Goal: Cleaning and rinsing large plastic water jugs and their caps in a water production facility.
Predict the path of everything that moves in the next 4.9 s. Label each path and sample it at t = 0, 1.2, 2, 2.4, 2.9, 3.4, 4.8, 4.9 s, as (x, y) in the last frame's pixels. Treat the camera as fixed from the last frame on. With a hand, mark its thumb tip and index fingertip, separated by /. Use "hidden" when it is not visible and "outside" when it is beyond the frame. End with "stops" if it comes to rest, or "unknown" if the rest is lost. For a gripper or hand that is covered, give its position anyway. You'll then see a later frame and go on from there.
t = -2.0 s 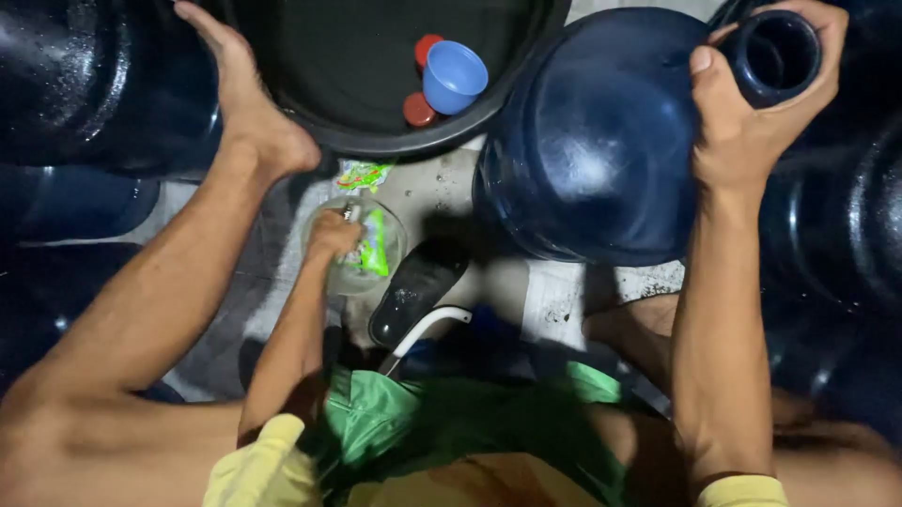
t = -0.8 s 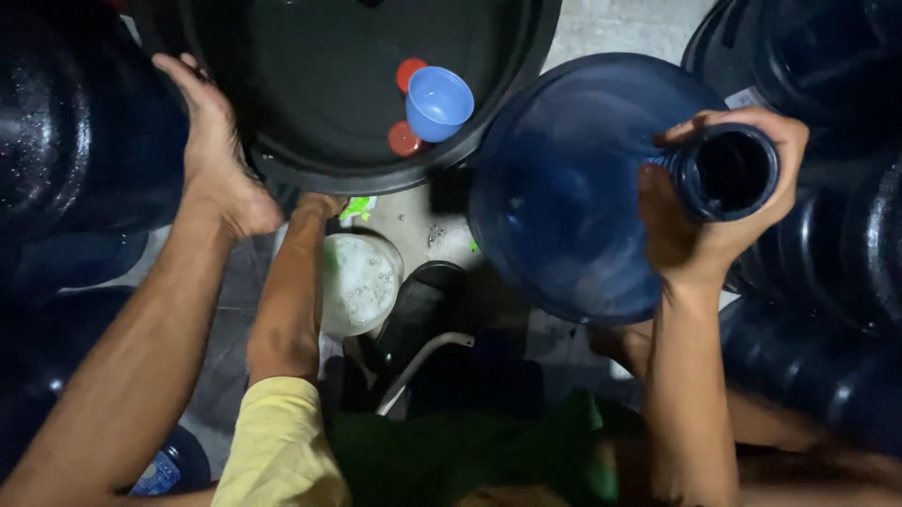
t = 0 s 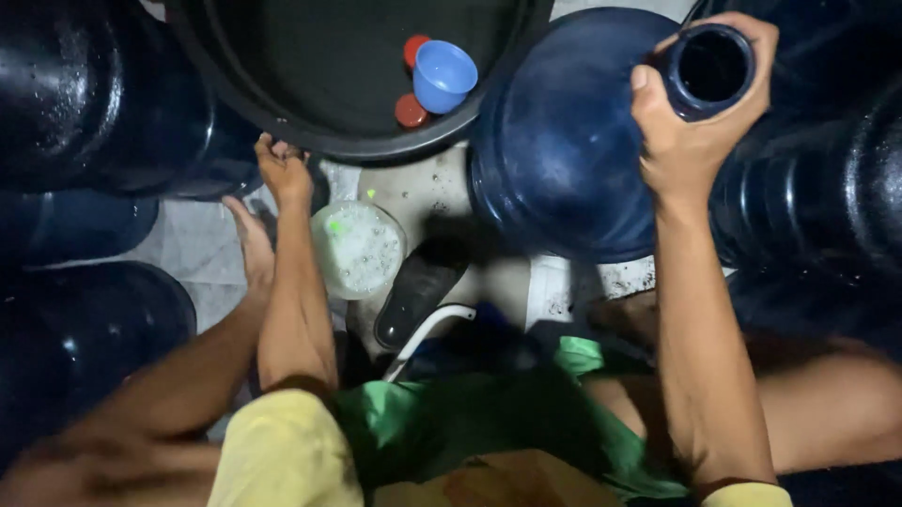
large blue water jug: (592, 134) (596, 146) (585, 108) (575, 107) (579, 115) (612, 137) (664, 124) (665, 117)
scouring sponge: hidden (332, 238) hidden hidden (311, 194) (464, 185) (603, 100) outside
left hand: (292, 151)/(271, 133) (322, 248)/(331, 249) (348, 196)/(348, 196) (356, 197)/(366, 186) (300, 185)/(309, 183) (458, 182)/(458, 113) (628, 107)/(613, 30) (609, 17)/outside
right hand: (637, 68)/(705, 28) (651, 90)/(726, 53) (659, 89)/(733, 44) (641, 92)/(715, 46) (626, 76)/(698, 33) (685, 53)/(738, 4) (794, 64)/(840, 55) (749, 68)/(803, 53)

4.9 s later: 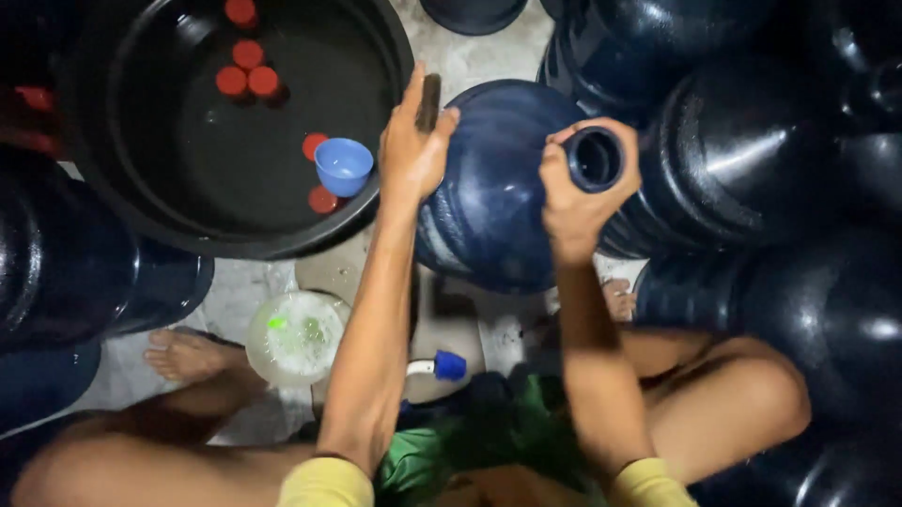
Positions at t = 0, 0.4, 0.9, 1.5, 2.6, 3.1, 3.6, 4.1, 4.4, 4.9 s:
large blue water jug: (507, 183) (522, 175) (513, 183) (507, 222) (510, 209) (507, 250) (499, 215) (523, 247) (519, 249) (508, 242)
scouring sponge: (428, 103) (445, 114) (500, 227) (424, 210) (473, 229) (440, 206) (499, 278) (434, 171) (446, 288) (411, 199)
left hand: (459, 115)/(427, 68) (464, 126)/(436, 76) (520, 254)/(522, 207) (430, 189)/(398, 144) (489, 242)/(484, 205) (451, 222)/(431, 176) (537, 298)/(538, 257) (448, 185)/(423, 143) (464, 293)/(431, 259) (417, 213)/(391, 168)
right hand: (549, 142)/(577, 129) (493, 123)/(538, 94) (530, 131)/(556, 115) (521, 212)/(548, 185) (509, 163)/(543, 140) (469, 260)/(471, 197) (532, 160)/(561, 137) (524, 241)/(549, 208) (528, 241)/(553, 208) (508, 230)/(533, 196)

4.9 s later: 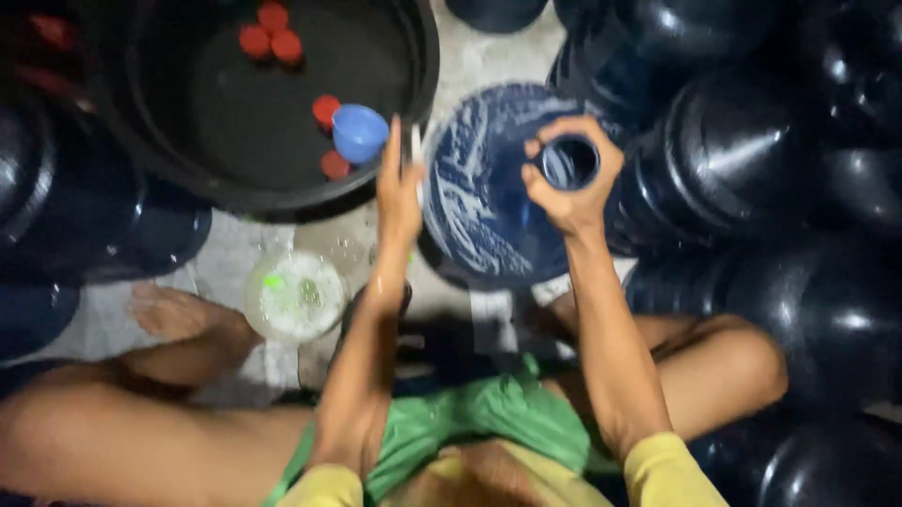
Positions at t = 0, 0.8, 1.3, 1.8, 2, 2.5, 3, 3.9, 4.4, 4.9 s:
large blue water jug: (514, 183) (527, 167) (498, 174) (504, 167) (508, 163) (503, 161) (473, 169) (471, 174) (486, 171) (497, 155)
scouring sponge: (416, 152) hidden hidden hidden hidden hidden hidden hidden (407, 315) (216, 301)
white-handled brush with blue head: (409, 351) (409, 351) (409, 351) (396, 350) (401, 354) (271, 341) (264, 329) stops
black slide sandal: (369, 331) (369, 331) (369, 331) (369, 331) (369, 331) (369, 331) (359, 337) (270, 444) stops
left hand: (421, 166)/(397, 120) (504, 177)/(502, 118) (487, 158)/(489, 93) (394, 355)/(390, 339) (395, 347)/(393, 344) (276, 361)/(260, 355) (396, 329)/(396, 300) (369, 338)/(363, 335) (400, 293)/(406, 297) (214, 243)/(240, 250)
right hand: (515, 170)/(540, 137) (559, 99)/(574, 91) (545, 91)/(597, 78) (540, 103)/(567, 86) (543, 104)/(584, 81) (528, 100)/(553, 90) (524, 85)/(560, 90) (516, 89)/(534, 82) (529, 84)/(553, 77) (555, 32)/(606, 24)

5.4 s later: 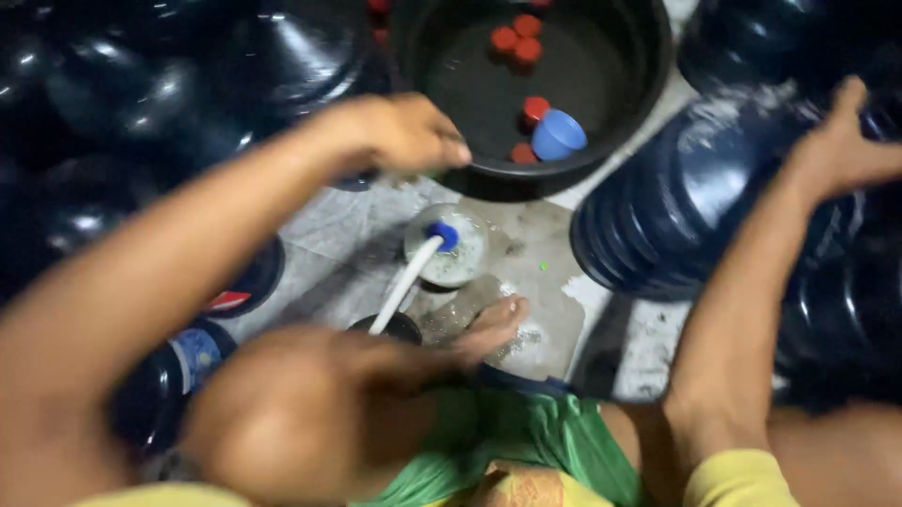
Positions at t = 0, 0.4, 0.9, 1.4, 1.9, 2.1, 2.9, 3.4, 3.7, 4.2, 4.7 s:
large blue water jug: (712, 190) (705, 158) (769, 138) (772, 170) (804, 158) (804, 175) (772, 169) (760, 168) (757, 162) (752, 169) (733, 167)
scouring sponge: (409, 169) (463, 233) (463, 239) (779, 144) (780, 199) (766, 98) (712, 139) (746, 156) (721, 161) (725, 102) (719, 217)
left hand: (457, 155)/(451, 166) (459, 245)/(458, 244) (459, 239)/(466, 238) (750, 160)/(799, 121) (760, 205)/(803, 160) (760, 136)/(760, 113) (712, 152)/(726, 115) (716, 162)/(772, 127) (710, 176)/(748, 131) (725, 151)/(732, 118) (694, 226)/(740, 207)
right hand: (858, 81)/(896, 102) (865, 56)/(866, 88) (871, 70)/outside (841, 117)/(891, 107) (853, 99)/outside (850, 97)/outside (880, 153)/outside (817, 163)/(854, 142) (795, 157)/(830, 140) (846, 109)/(881, 109) (798, 135)/(884, 142)

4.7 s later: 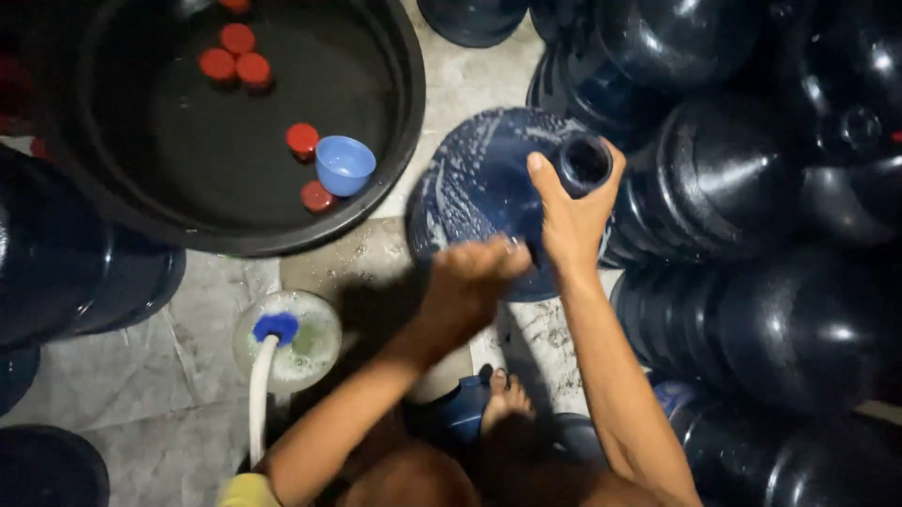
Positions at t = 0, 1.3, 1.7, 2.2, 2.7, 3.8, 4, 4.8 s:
large blue water jug: (500, 200) (546, 179) (546, 179) (548, 161) (538, 167) (536, 211) (537, 214) (528, 211)
scouring sponge: (510, 256) (488, 191) (488, 193) (542, 213) (464, 144) (470, 257) (468, 149) (461, 254)
left hand: (497, 269)/(519, 244) (494, 220)/(500, 179) (486, 219)/(500, 184) (531, 232)/(544, 198) (440, 177)/(468, 152) (467, 269)/(462, 239) (469, 171)/(459, 147) (466, 257)/(442, 220)
right hand: (528, 170)/(586, 151) (559, 343)/(555, 344) (551, 160)/(604, 83) (568, 113)/(599, 92) (571, 115)/(600, 102) (642, 220)/(659, 177) (629, 223)/(649, 182) (626, 200)/(642, 162)

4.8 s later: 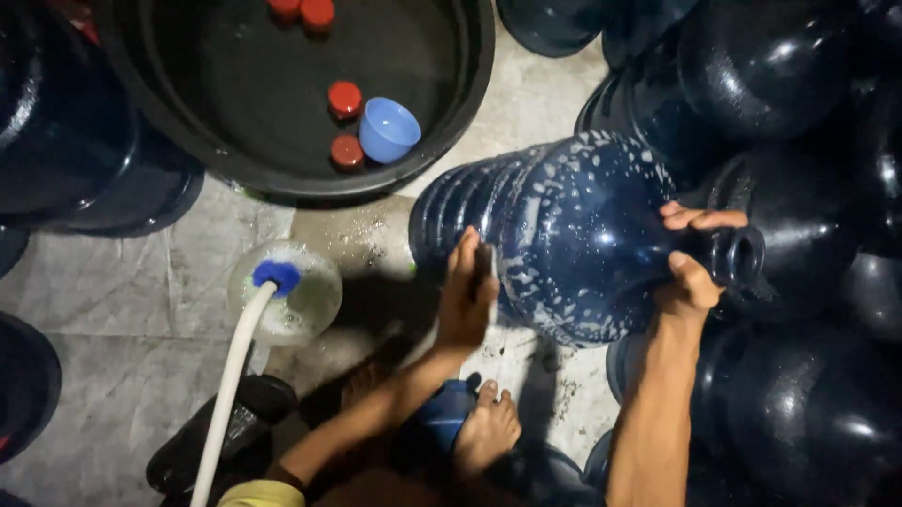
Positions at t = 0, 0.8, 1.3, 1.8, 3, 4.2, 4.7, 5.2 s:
large blue water jug: (564, 237) (581, 223) (573, 259) (574, 255) (583, 235) (564, 240) (550, 256) (554, 253)
scouring sponge: (485, 263) (487, 244) (483, 284) (506, 223) (527, 257) (525, 223) (513, 189) (492, 223)
left hand: (490, 268)/(474, 223) (507, 250)/(484, 208) (496, 291)/(473, 245) (520, 250)/(504, 193) (530, 276)/(520, 216) (522, 235)/(508, 184) (500, 208)/(500, 171) (497, 248)/(489, 196)
right hand: (676, 256)/(704, 222) (668, 223)/(707, 207) (712, 249)/(753, 245) (764, 272)/(787, 251) (746, 283)/(779, 248) (732, 247)/(763, 238) (699, 270)/(733, 239) (730, 229)/(757, 237)

